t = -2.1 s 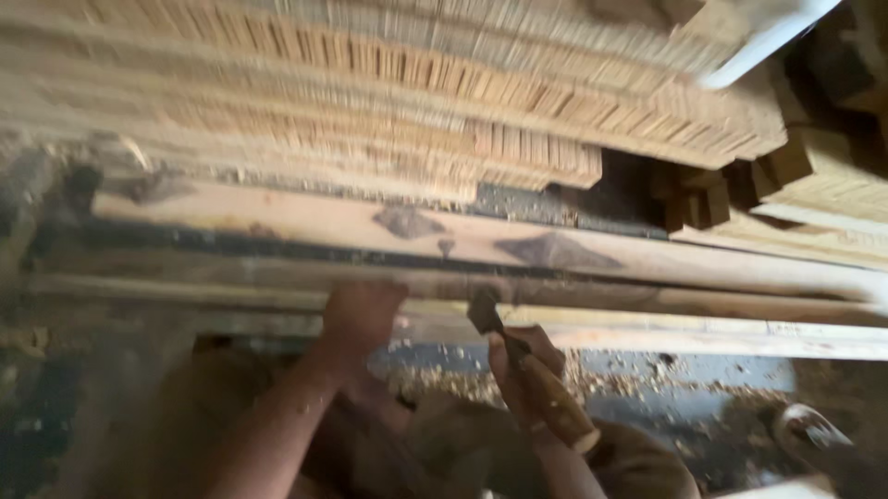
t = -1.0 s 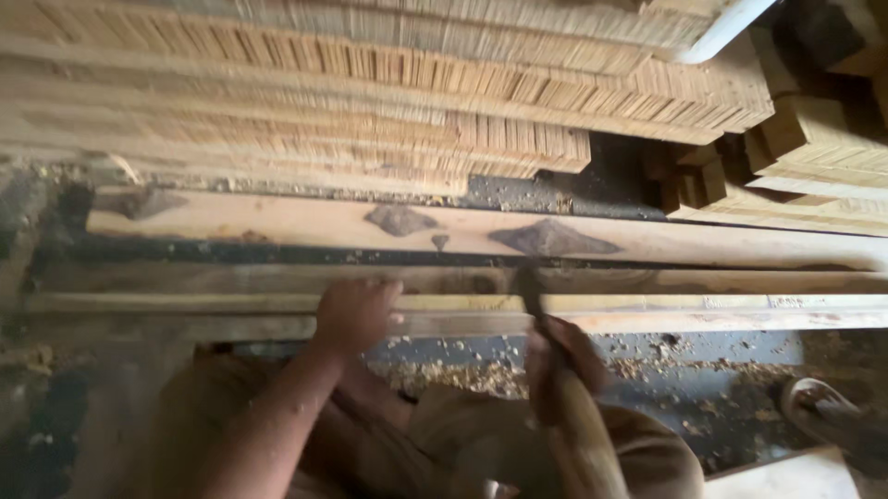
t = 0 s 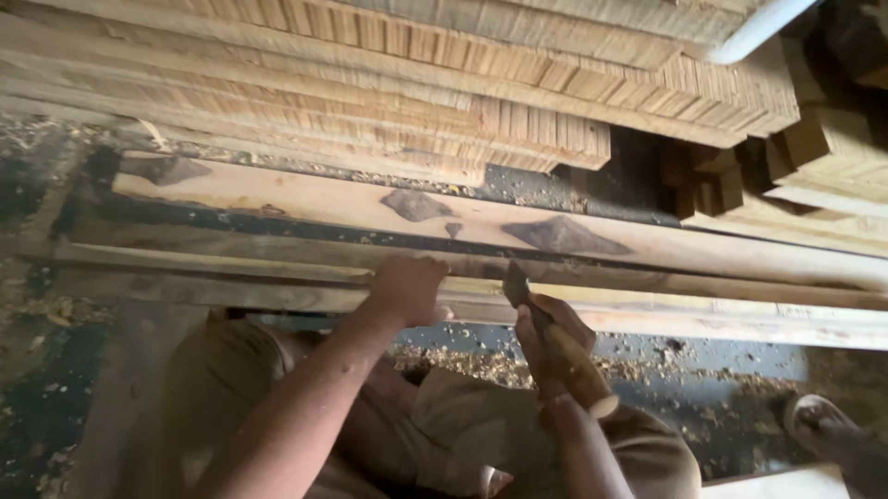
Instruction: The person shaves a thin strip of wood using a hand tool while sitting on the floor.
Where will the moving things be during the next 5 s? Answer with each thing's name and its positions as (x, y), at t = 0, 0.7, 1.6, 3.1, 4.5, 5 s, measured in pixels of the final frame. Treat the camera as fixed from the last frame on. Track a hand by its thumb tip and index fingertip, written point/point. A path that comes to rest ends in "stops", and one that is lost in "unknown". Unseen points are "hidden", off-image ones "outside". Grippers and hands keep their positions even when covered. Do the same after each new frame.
wide chisel with wooden handle: (559, 340) (612, 348) (583, 342) (576, 365) (568, 356) (561, 360)
long thin wood strip with yellowish edge: (479, 297) (474, 272) (481, 293) stops
left hand: (449, 305)/(441, 266) (451, 280)/(446, 246) (446, 297)/(436, 266) (470, 303)/(453, 275) (467, 308)/(457, 273) (469, 306)/(451, 279)
right hand: (535, 311)/(545, 299) (570, 308)/(582, 293) (565, 314)/(576, 299) (549, 318)/(563, 307) (545, 325)/(554, 308) (539, 325)/(544, 309)

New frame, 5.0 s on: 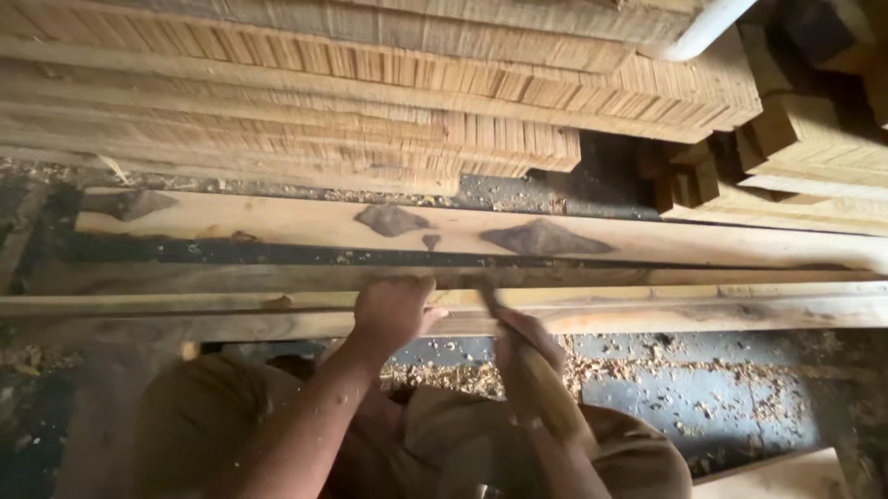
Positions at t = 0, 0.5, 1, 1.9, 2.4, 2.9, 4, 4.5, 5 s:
wide chisel with wooden handle: (534, 365) (522, 366) (540, 369) (522, 362) (523, 361) (539, 356) (526, 362) (496, 372) (493, 366)
long thin wood strip with yellowish edge: (455, 308) (453, 307) (455, 308) (447, 311) (440, 311) (444, 308) (445, 308) (437, 311) (438, 308)
left hand: (446, 317)/(425, 291) (442, 317)/(421, 286) (442, 320)/(421, 291) (411, 317)/(393, 293) (435, 323)/(414, 289) stops
right hand: (510, 331)/(513, 315) (497, 334)/(507, 315) (505, 329)/(515, 313) (497, 329)/(507, 312) (512, 339)/(504, 314) (510, 332)/(500, 320) (500, 327)/(506, 314) (469, 334)/(475, 318) (464, 333)/(470, 318)

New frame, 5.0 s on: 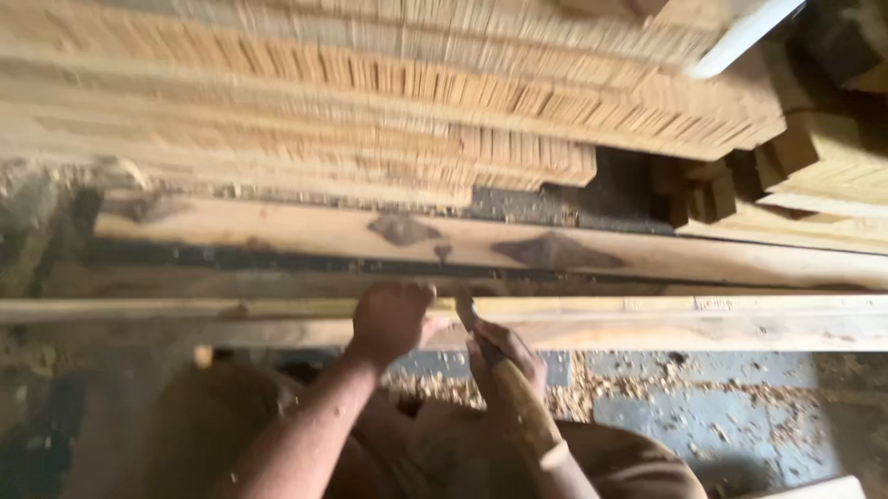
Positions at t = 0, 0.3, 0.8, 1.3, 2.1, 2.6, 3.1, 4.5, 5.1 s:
wide chisel with wooden handle: (506, 377) (530, 368) (553, 361) (554, 356) (577, 357) (565, 364) (556, 355) (560, 363) (558, 379)
long thin wood strip with yellowish edge: (451, 316) (453, 308) (458, 311) (463, 314) (466, 316) (469, 320) (469, 316) (449, 312) (449, 317)
right hand: (479, 342)/(485, 328) (487, 334)/(492, 312) (526, 325)/(535, 309) (527, 324)/(541, 305) (548, 323)/(558, 307) (537, 329)/(547, 315) (531, 325)/(541, 308) (518, 334)/(526, 313) (524, 333)/(532, 315)

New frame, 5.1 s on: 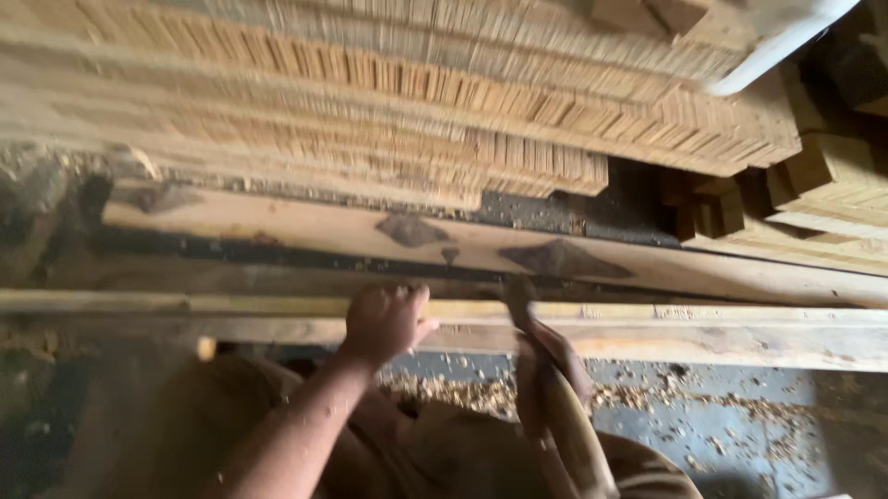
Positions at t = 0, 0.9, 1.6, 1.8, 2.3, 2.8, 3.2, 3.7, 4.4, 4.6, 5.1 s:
wide chisel with wooden handle: (559, 391) (554, 377) (533, 379) (561, 389) (555, 396) (571, 393) (551, 380) (558, 393) (592, 387) (574, 379) (655, 373)
left hand: (435, 327)/(418, 304) (436, 323)/(416, 298) (438, 321)/(417, 300) (437, 326)/(415, 304) (436, 325)/(417, 299) (440, 323)/(418, 298) (438, 325)/(418, 300) (435, 329)/(415, 305) (438, 325)/(418, 303) (438, 325)/(418, 301) (399, 319)/(378, 293)
right hand: (528, 342)/(537, 325) (521, 335)/(532, 321) (509, 341)/(521, 324) (533, 342)/(544, 329) (522, 347)/(532, 334) (532, 342)/(540, 330) (542, 348)/(534, 325) (537, 351)/(547, 329) (568, 340)/(580, 325) (535, 336)/(543, 320) (610, 343)/(614, 318)

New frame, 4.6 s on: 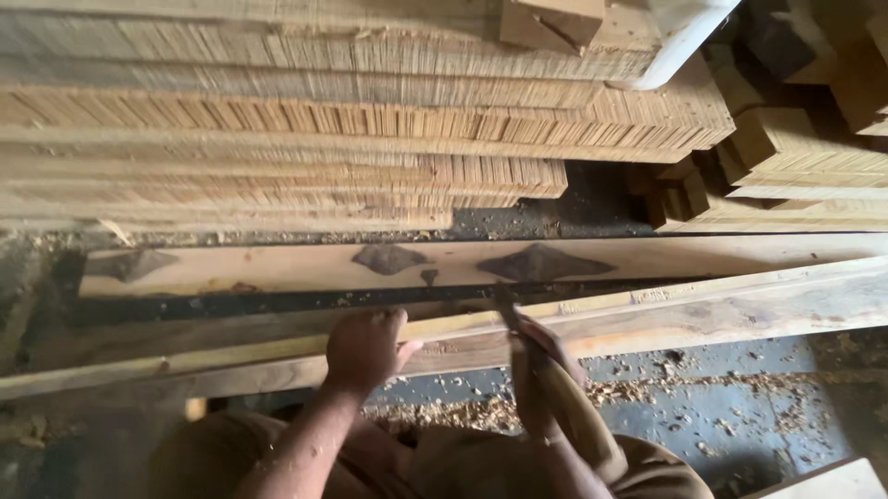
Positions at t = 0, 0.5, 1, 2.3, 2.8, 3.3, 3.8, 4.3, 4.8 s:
wide chisel with wooden handle: (555, 381) (631, 365) (513, 369) (511, 384) (509, 386) (508, 390) (474, 383) (468, 396) (496, 399)
long thin wood strip with yellowish edge: (444, 337) (428, 332) (362, 343) (396, 341) (388, 348) (387, 344) (388, 346) (389, 348) (392, 341)
left hand: (419, 346)/(396, 324) (380, 345)/(356, 322) (362, 352)/(343, 318) (369, 329)/(370, 326) (367, 335)/(359, 324) (371, 349)/(349, 321) (366, 346)/(353, 324) (373, 354)/(349, 333) (373, 350)/(348, 332)
right hand: (512, 343)/(517, 327) (584, 340)/(585, 316) (464, 348)/(476, 332) (465, 352)/(471, 339) (459, 354)/(469, 339) (461, 348)/(471, 340) (447, 356)/(452, 337) (460, 369)/(472, 351) (475, 361)/(485, 348)

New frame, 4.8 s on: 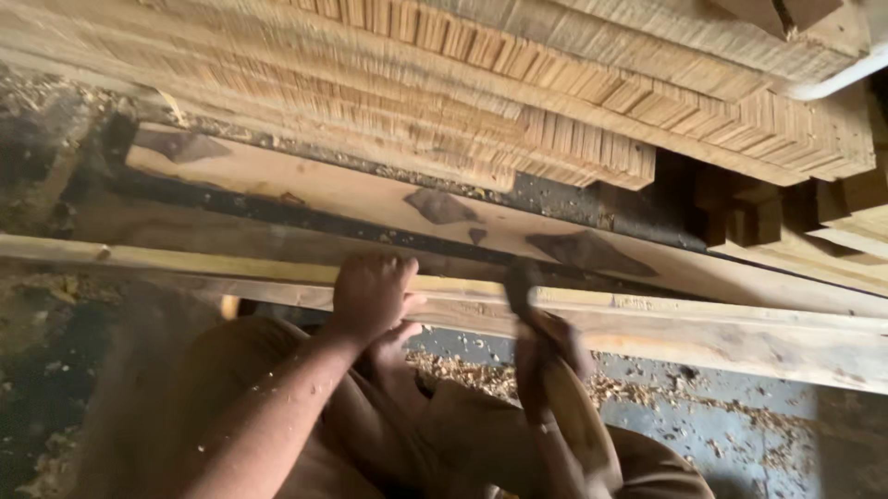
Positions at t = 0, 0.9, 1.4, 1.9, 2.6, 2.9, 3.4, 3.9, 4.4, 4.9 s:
wide chisel with wooden handle: (559, 377) (557, 369) (548, 356) (562, 367) (593, 375) (591, 377) (586, 372) (574, 370) (575, 364) (572, 353)
long thin wood strip with yellowish edge: (444, 298) (451, 299) (454, 300) (456, 296) stops
right hand: (543, 336)/(557, 327) (539, 335)/(548, 322) (543, 320)/(557, 307) (556, 342)/(572, 331) (555, 325)/(569, 313) (558, 330)/(569, 318) (555, 327)/(572, 316) (543, 322)/(554, 311) (551, 333)/(562, 322) (543, 325)/(560, 312)

